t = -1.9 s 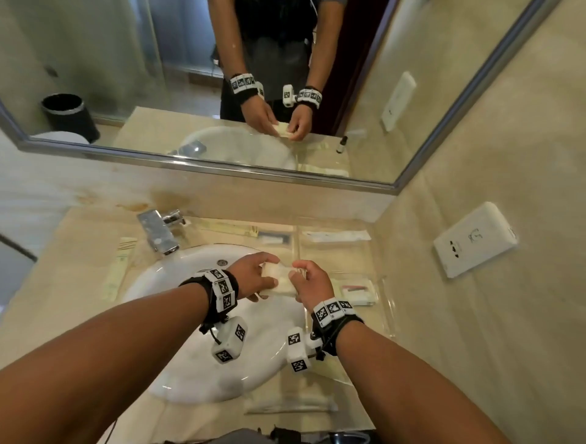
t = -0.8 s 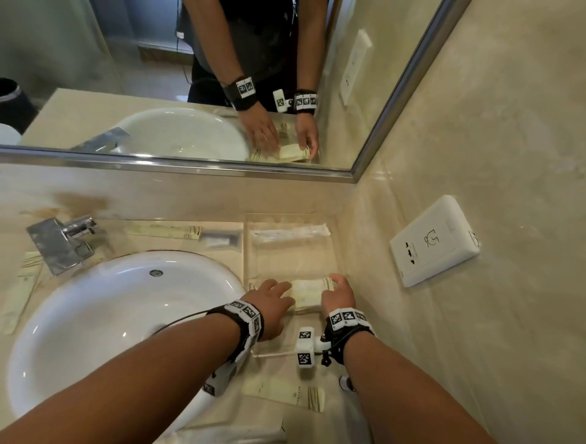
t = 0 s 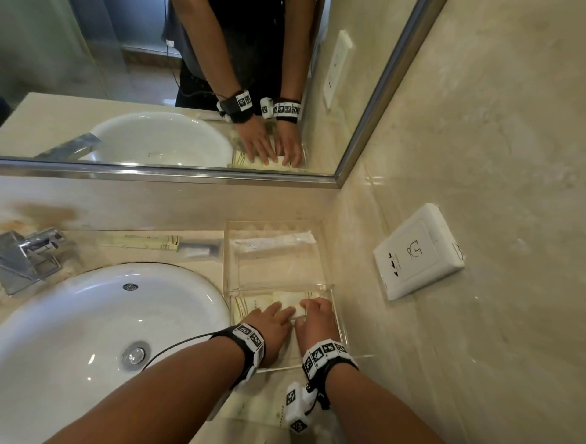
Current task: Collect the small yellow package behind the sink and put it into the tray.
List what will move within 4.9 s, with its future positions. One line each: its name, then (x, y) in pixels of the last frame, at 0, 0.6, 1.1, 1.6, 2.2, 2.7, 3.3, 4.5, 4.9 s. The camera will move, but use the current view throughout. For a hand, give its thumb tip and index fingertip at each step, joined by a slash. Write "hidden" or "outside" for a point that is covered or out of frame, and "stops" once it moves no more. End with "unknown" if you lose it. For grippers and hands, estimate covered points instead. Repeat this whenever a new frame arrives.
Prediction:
razor in translucent wrapper: (199, 248) (199, 248) (199, 248) (199, 248) (199, 248) (199, 248) (189, 250) (232, 292) (293, 318)
left hand: (277, 345)/(291, 318) (275, 332)/(285, 311) (232, 321)/(245, 298) (241, 336)/(241, 335) (182, 306)/(187, 291) (144, 283)/(150, 256) (151, 275)/(155, 253) (210, 277)/(220, 257) (268, 321)/(281, 289)
right hand: (303, 320)/(302, 302) (307, 320)/(307, 299) (296, 324)/(292, 309) (309, 350)/(303, 339) (236, 314)/(232, 306) (188, 274)/(189, 259) (202, 267)/(197, 246) (231, 305)/(240, 301) (292, 335)/(302, 331)

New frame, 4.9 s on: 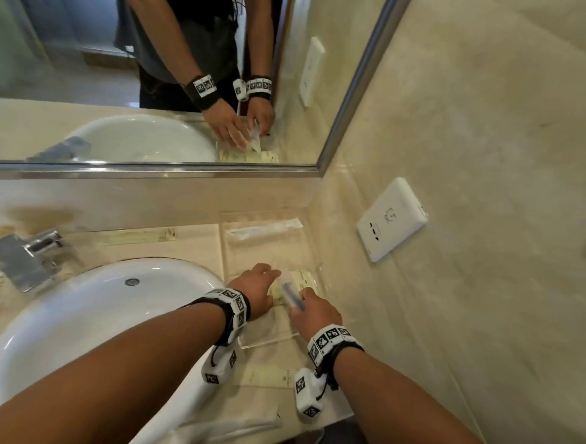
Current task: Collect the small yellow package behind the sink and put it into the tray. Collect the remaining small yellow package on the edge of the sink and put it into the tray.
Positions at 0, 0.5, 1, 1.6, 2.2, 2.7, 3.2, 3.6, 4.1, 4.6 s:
razor in translucent wrapper: (291, 293) (313, 291) (314, 291) (314, 288) (313, 292) (316, 286) stops
long yellow striped packet: (266, 376) (266, 376) (266, 376) (266, 376) (266, 376) (266, 376) (266, 376) (255, 372) (258, 365) (176, 361)
left hand: (271, 295)/(278, 268) (294, 305)/(305, 278) (294, 309)/(306, 285) (295, 304)/(311, 281) (290, 301)/(299, 282) (248, 294)/(256, 273) (209, 329)/(217, 304) (171, 365)/(181, 335) (161, 382)/(176, 348) (158, 370)/(165, 343)
right hand: (293, 305)/(300, 301) (316, 302)/(325, 297) (320, 303)/(323, 298) (320, 314)/(319, 284) (315, 319)/(321, 296) (303, 317)/(300, 293) (269, 375)/(266, 364) (280, 382)/(271, 358) (274, 377)/(263, 363) (186, 360)/(188, 359)

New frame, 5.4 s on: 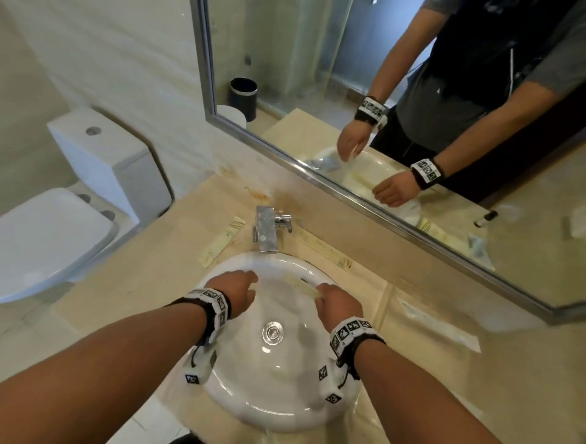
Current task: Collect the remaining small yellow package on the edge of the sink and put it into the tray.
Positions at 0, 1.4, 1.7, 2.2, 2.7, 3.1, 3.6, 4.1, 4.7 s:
long yellow striped packet: (302, 287) hidden hidden (315, 259) (342, 322) (378, 360) (401, 379) (375, 406) (388, 409)
long yellow striped packet: (222, 241) (234, 230) (235, 240) (254, 267) (323, 331) (364, 348) (389, 368) hidden hidden
long yellow striped packet: (324, 249) (306, 247) (305, 249) (316, 262) (335, 336) (373, 372) hidden hidden hidden
left hand: (254, 287)/(256, 274) (224, 245)/(222, 236) (218, 246)/(219, 243) (252, 274)/(245, 273) (315, 333)/(329, 327) (359, 358)/(367, 355) (397, 389)/(403, 358) (369, 399)/(358, 396) (379, 416)/(371, 401)
right hand: (319, 294)/(316, 289) (318, 260)/(319, 245) (318, 261)/(318, 252) (319, 279)/(317, 276) (334, 331)/(333, 322) (372, 365)/(371, 351) (393, 395)/(392, 379) (383, 414)/(379, 403) (391, 420)/(394, 408)

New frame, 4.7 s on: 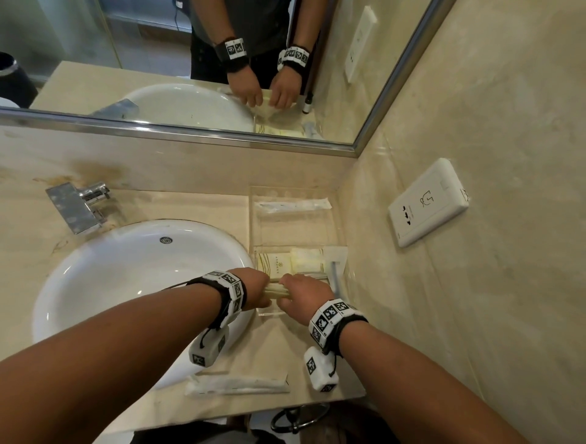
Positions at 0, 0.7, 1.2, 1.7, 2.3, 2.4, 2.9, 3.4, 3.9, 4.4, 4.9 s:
long yellow striped packet: (277, 289) (286, 284) (281, 284) (281, 282) (290, 291) (290, 292) (295, 290) (294, 294) (295, 297) (293, 297) (300, 299)
left hand: (269, 299)/(262, 293) (265, 285)/(261, 286) (255, 280)/(257, 287) (256, 280)/(256, 285) (259, 294)/(271, 292) (259, 295)/(270, 293) (263, 295)/(273, 290) (259, 298)/(266, 296) (267, 308)/(272, 303) (261, 316)/(271, 309) (277, 314)/(289, 292)
right hand: (280, 296)/(283, 286) (302, 288)/(300, 276) (300, 284)/(297, 280) (306, 281)/(303, 280) (311, 292)/(305, 292) (312, 291)/(307, 287) (325, 298)/(312, 288) (325, 302)/(315, 293) (317, 305)/(306, 289) (315, 306)/(305, 293) (315, 307)/(310, 291)

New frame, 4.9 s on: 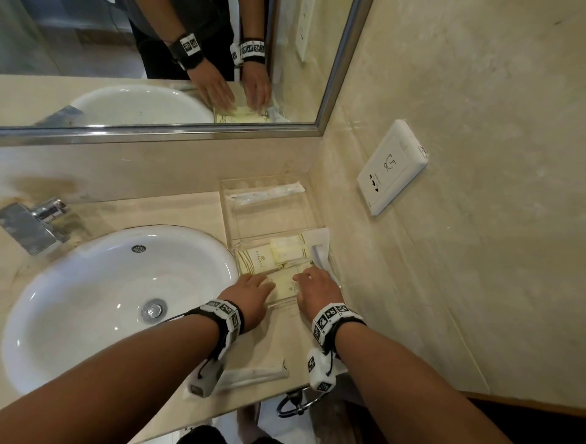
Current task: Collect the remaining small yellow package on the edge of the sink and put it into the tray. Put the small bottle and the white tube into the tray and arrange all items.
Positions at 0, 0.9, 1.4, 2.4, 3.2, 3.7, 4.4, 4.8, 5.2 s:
small dark bottle with white label: hidden (336, 319) (282, 282) (264, 281) stops
long white wrapped toiletry: (243, 376) (243, 376) (243, 376) (243, 376) (229, 383) (210, 357) (266, 296) (275, 288) (277, 292)
left hand: (264, 303)/(274, 280) (280, 305)/(285, 286) (244, 288)/(248, 271) (232, 302)/(241, 284) (179, 349)/(193, 325) (184, 364)/(194, 335) (248, 299)/(249, 287) (252, 288)/(255, 287) (252, 288)/(251, 290)
right hand: (302, 290)/(295, 275) (342, 324)/(336, 307) (292, 277)/(291, 269) (283, 278)/(277, 274) (256, 380)/(253, 362) (243, 343)/(247, 340) (292, 286)/(286, 285) (299, 277)/(294, 279) (305, 279)/(296, 281)

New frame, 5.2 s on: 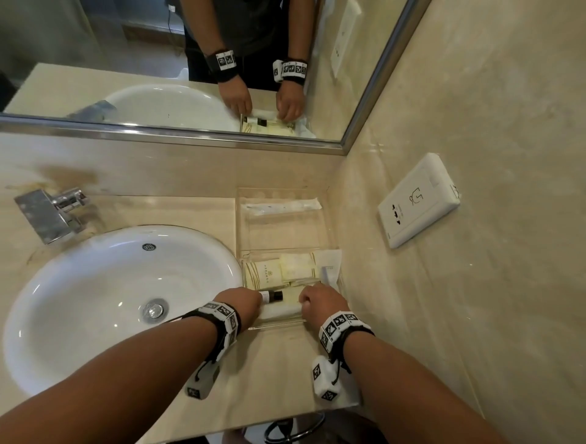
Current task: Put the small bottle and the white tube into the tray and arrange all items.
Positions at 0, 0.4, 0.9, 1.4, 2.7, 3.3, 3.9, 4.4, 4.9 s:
long white wrapped toiletry: (282, 207) (282, 207) (282, 207) (282, 207) (281, 226) (288, 287) (285, 303) (292, 301) (292, 303)
left hand: (255, 304)/(254, 305) (257, 309)/(260, 304) (255, 274)/(252, 269) (242, 219)/(242, 209) (254, 223)/(250, 221) (264, 289)/(256, 283) (257, 300)/(258, 297) (268, 314)/(271, 291) (266, 319)/(272, 294)
right hand: (310, 301)/(301, 302) (310, 304)/(307, 303) (299, 266)/(298, 260) (296, 229)/(294, 211) (313, 226)/(309, 219) (320, 280)/(316, 277) (317, 293)/(309, 288) (326, 301)/(323, 286) (316, 308)/(316, 288)

